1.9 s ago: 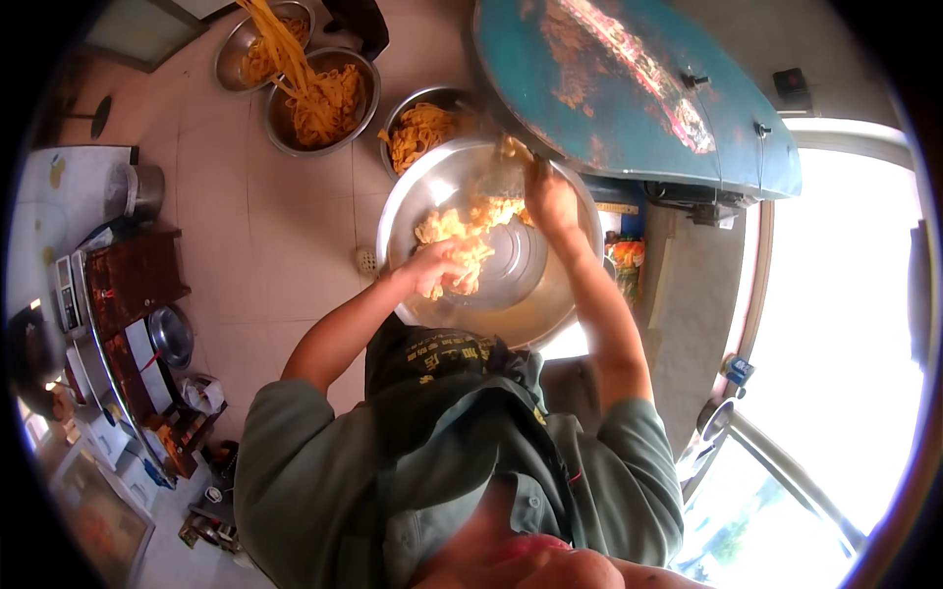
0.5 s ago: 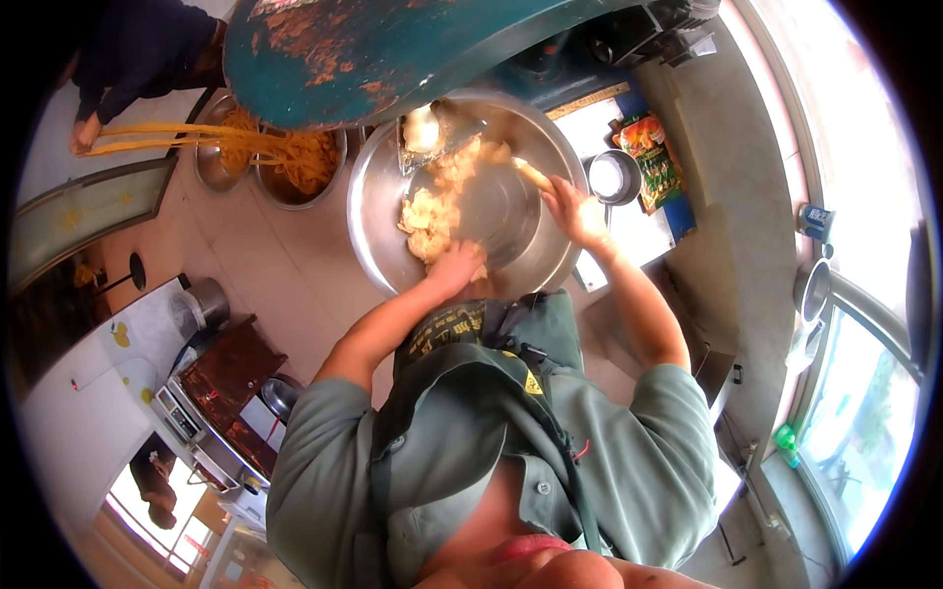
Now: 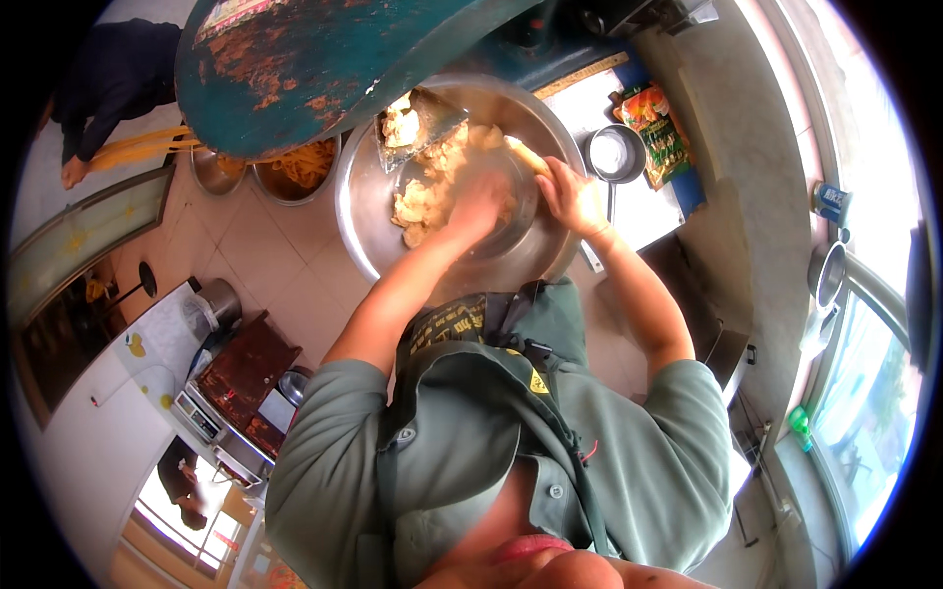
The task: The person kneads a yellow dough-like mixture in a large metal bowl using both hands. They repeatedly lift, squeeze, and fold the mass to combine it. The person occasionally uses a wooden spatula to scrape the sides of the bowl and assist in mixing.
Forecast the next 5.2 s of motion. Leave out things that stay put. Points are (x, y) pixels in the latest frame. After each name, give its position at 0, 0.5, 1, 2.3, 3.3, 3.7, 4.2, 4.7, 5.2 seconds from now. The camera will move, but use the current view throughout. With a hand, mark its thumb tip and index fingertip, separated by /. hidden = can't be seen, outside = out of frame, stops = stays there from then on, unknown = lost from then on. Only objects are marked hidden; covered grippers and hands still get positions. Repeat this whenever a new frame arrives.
wooden stick: (528, 156) (527, 158) (526, 159) (429, 110) (431, 95) (428, 106) (419, 99) stops
left hand: (498, 209)/(502, 185) (479, 207)/(488, 198) (469, 256)/(475, 241) (474, 250)/(470, 227) (464, 261)/(465, 258) (450, 264)/(451, 260) (429, 266)/(443, 259) (412, 225)/(405, 202) (409, 221)/(411, 203)
right hand: (541, 180)/(549, 161) (539, 182)/(548, 164) (539, 181)/(547, 162) (429, 125)/(425, 113) (422, 113)/(440, 104) (420, 120)/(426, 94) (415, 109)/(436, 96) (416, 121)/(435, 113) (421, 112)/(433, 104)

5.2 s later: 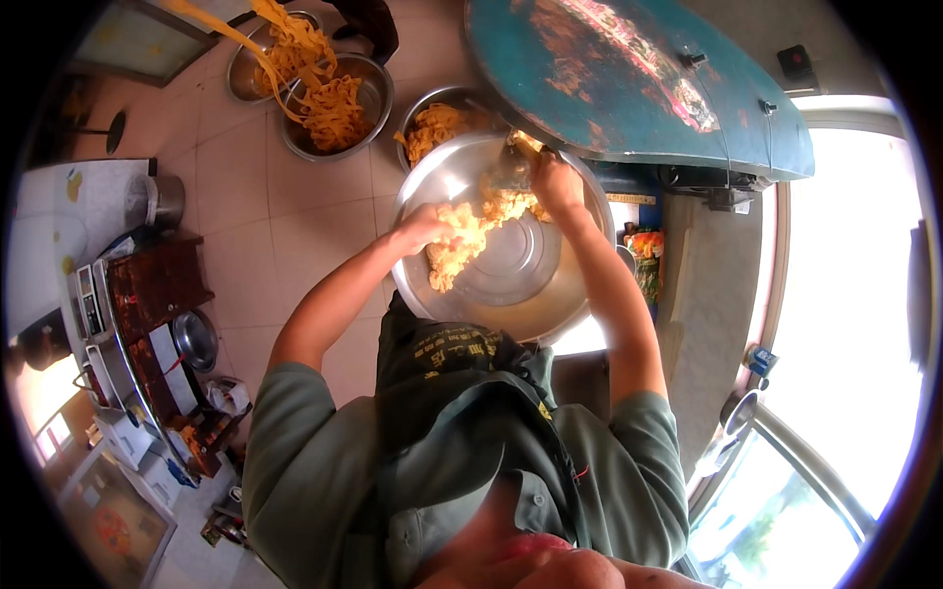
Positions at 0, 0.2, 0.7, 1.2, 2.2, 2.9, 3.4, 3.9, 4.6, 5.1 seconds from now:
wooden stick: (532, 153) (539, 159) (544, 151) (530, 149) (552, 173) (538, 159) (538, 159) (542, 155) (558, 180) (556, 191)
yellow dough mass: (461, 239) (464, 237) (464, 229) (469, 223) (469, 239) (469, 237) (470, 236) (466, 238) (481, 212) (483, 216)
left hand: (456, 237)/(461, 223) (457, 234)/(461, 216) (481, 253)/(491, 222) (487, 250)/(494, 221) (483, 207)/(483, 203) (460, 243)/(464, 220) (464, 244)/(461, 223) (451, 231)/(466, 212) (481, 219)/(478, 182) (524, 192)/(516, 162)
right hand: (535, 162)/(541, 161) (539, 168)/(536, 160) (544, 156)/(549, 152) (533, 164)/(522, 145) (559, 189)/(567, 191) (543, 177)/(526, 156) (538, 162)/(543, 164) (542, 160)/(550, 159) (570, 197)/(565, 174) (561, 197)/(567, 196)

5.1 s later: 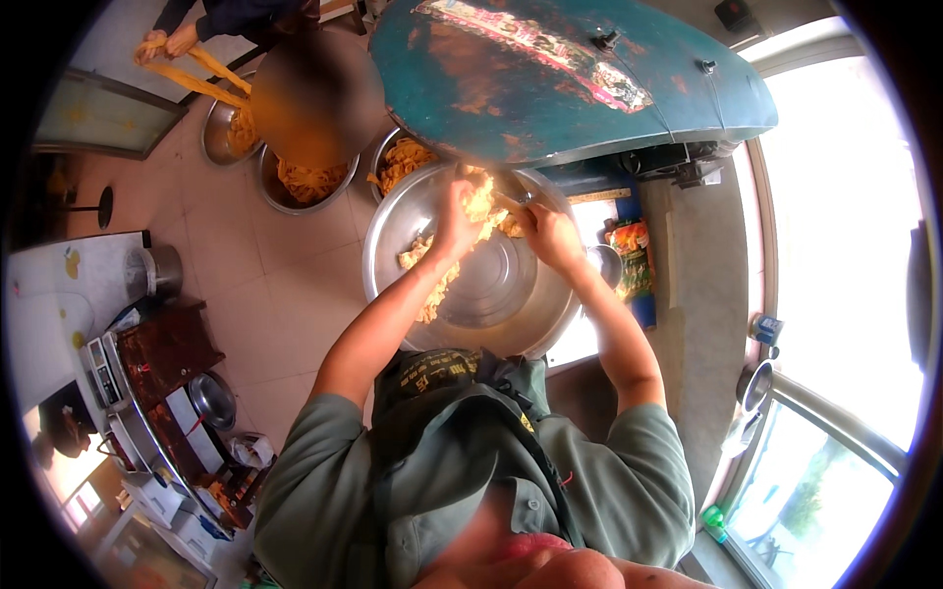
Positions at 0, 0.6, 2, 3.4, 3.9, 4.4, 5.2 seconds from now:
wooden stick: (513, 206) (486, 173) (500, 170) (487, 173) (497, 177) (514, 205) (494, 176)
yellow dough mass: (454, 243) (442, 254) (439, 253) (438, 256) (446, 251) (457, 259) (440, 266)
left hand: (486, 213)/(471, 186) (481, 263)/(470, 231) (442, 292)/(440, 262) (448, 297)/(447, 277) (462, 276)/(456, 254) (493, 198)/(487, 182) (484, 225)/(476, 215)
right hand: (518, 212)/(525, 209) (499, 177)/(485, 160) (498, 174)/(508, 171) (482, 183)/(488, 179) (494, 178)/(493, 163) (525, 213)/(531, 211) (499, 174)/(487, 152)

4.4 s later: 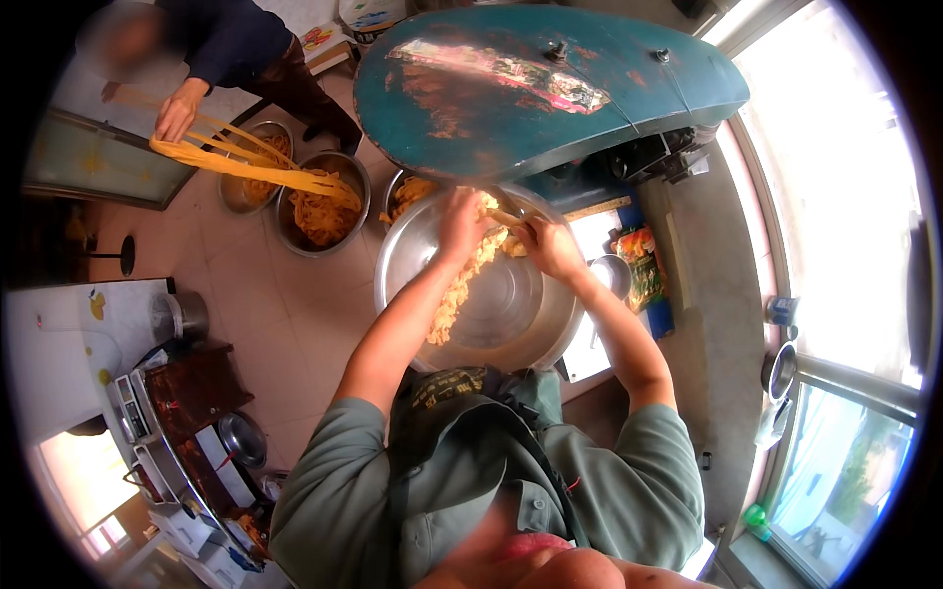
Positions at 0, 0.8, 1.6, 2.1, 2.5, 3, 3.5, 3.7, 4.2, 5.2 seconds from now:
wooden stick: (507, 221) (486, 198) (483, 208) (470, 193) (491, 192) (493, 189) (490, 190) (494, 187) (476, 207) (495, 191)
yellow dough mass: (461, 280) (445, 286) (445, 279) stops
left hand: (489, 219)/(480, 204) (482, 244)/(473, 235) (440, 316)/(444, 300) (443, 325)/(448, 309) stops
right hand: (517, 227)/(524, 225) (491, 195)/(477, 177) (481, 209)/(486, 199) (486, 200)/(473, 183) (491, 197)/(505, 198) (494, 198)/(495, 193) (483, 201)/(489, 190) (487, 195)/(499, 194) (478, 206)/(475, 198) (500, 200)/(504, 191)

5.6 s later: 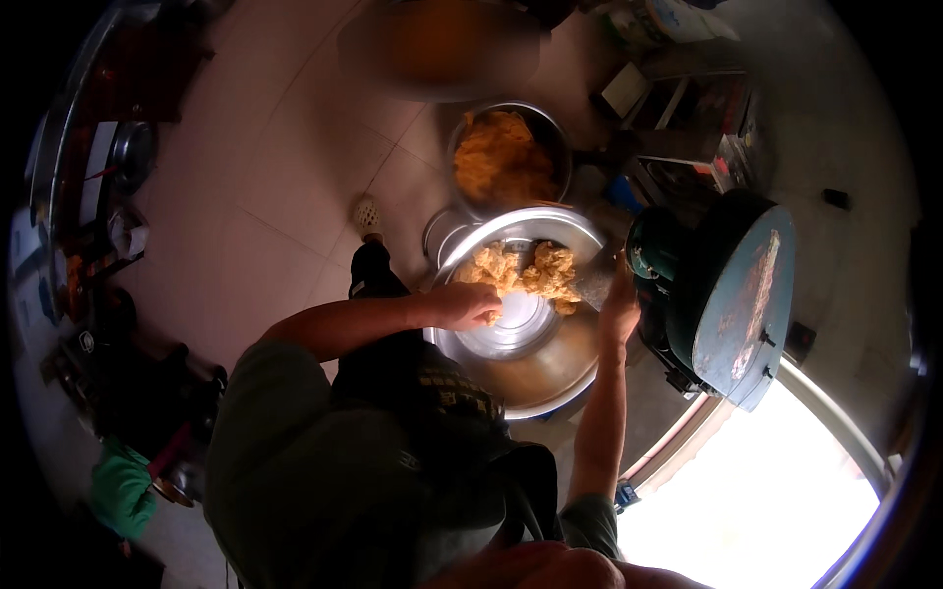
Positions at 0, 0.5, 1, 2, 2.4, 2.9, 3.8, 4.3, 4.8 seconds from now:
wooden stick: (620, 271) (608, 280) (621, 264) (604, 269) (606, 261) (616, 279) (611, 263) (608, 273) (621, 303)
yellow dough mass: (508, 272) (504, 263) (512, 272) (517, 293) (524, 297) (521, 287) (522, 289) (541, 305) (554, 333)
left hand: (483, 325)/(496, 313) (490, 329)/(503, 317) (479, 321)/(493, 312) (468, 305)/(478, 293) (476, 305)/(485, 295) (480, 310)/(489, 299) (480, 308)/(489, 299) (506, 319)/(519, 315) (602, 281)/(629, 271)
right hand: (621, 280)/(623, 258) (610, 286)/(615, 277) (619, 280)/(622, 262) (607, 275)/(600, 267) (605, 272)/(600, 261) (600, 294)/(605, 291) (610, 279)/(614, 255) (608, 285)/(614, 262) (618, 313)/(630, 291)

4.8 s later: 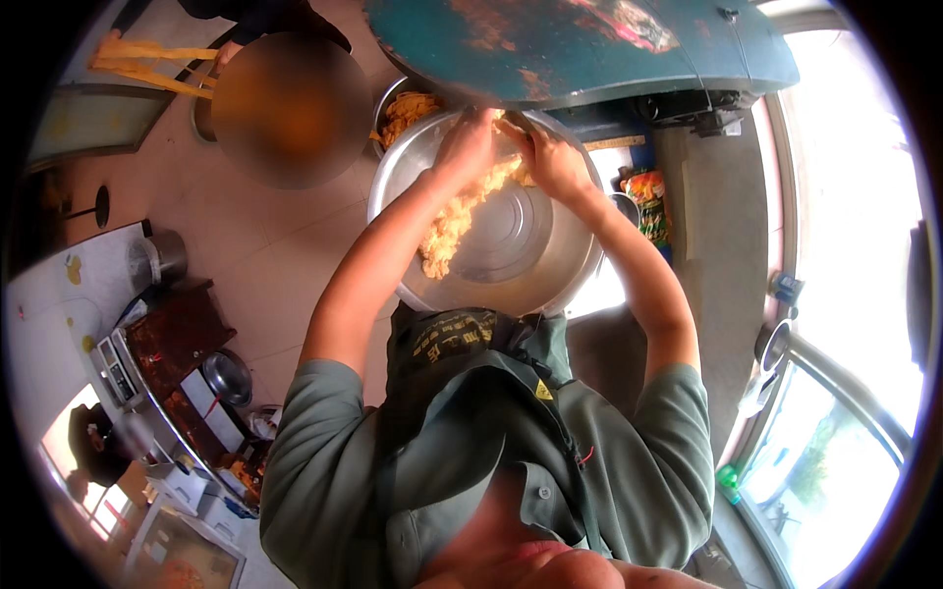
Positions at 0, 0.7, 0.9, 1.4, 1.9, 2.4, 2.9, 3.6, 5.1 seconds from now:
wooden stick: (514, 133) (530, 150) (537, 164) (540, 173) (540, 175) (533, 181) (530, 179) (492, 131) (565, 206)
yellow dough mass: (452, 221) (459, 218) (466, 218) (489, 258) (487, 263) (487, 263) (502, 266) stops
left hand: (490, 136)/(495, 105) (457, 249)/(452, 202) (466, 254)/(463, 214) (479, 242)/(487, 222) (452, 207)/(447, 195) (431, 251)/(432, 244) (471, 306)/(487, 296) (477, 206)/(494, 179) (465, 247)/(469, 220)
right hand: (523, 142)/(507, 118) (542, 170)/(547, 159) (552, 183)/(555, 172) (555, 191)/(560, 177) (552, 195)/(558, 180) (546, 199)/(552, 185) (537, 191)/(541, 179) (495, 133)/(499, 125) (577, 226)/(580, 217)

